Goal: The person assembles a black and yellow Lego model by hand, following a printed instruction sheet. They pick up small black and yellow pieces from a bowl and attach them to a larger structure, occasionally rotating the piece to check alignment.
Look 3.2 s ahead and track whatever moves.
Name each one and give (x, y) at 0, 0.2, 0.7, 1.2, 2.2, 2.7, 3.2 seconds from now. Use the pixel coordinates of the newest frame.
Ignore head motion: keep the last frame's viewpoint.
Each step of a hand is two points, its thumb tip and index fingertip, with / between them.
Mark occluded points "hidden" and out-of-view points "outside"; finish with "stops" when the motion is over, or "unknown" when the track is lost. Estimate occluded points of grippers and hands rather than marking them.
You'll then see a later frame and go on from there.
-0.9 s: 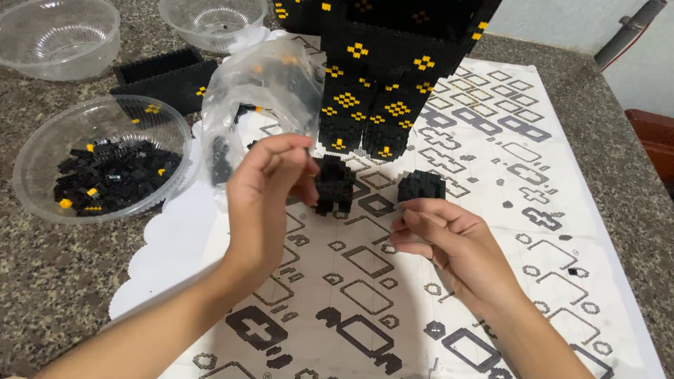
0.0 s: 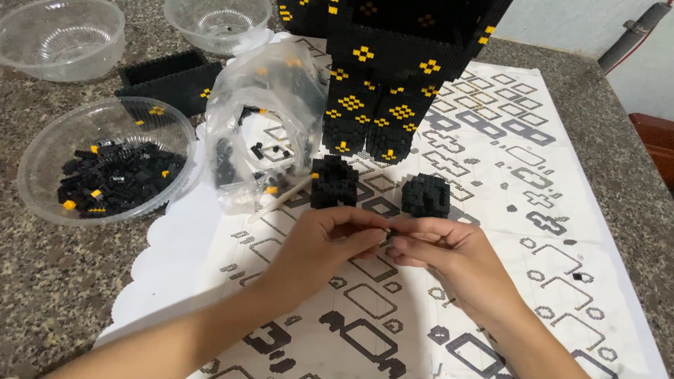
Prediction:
small black Lego piece: (388, 236) (390, 241) (391, 244) (390, 244) (401, 249) hidden hidden
left hand: (382, 235)/(389, 229) (382, 239)/(387, 230) (383, 242)/(388, 232) (382, 241)/(385, 234) (395, 251)/(400, 240) (392, 253)/(396, 249) (384, 253)/(387, 248)
right hand: (395, 244)/(383, 225) (398, 249)/(389, 227) (398, 252)/(399, 230) (397, 252)/(400, 230) (403, 260)/(415, 238) (397, 264)/(397, 232) (385, 260)/(385, 224)

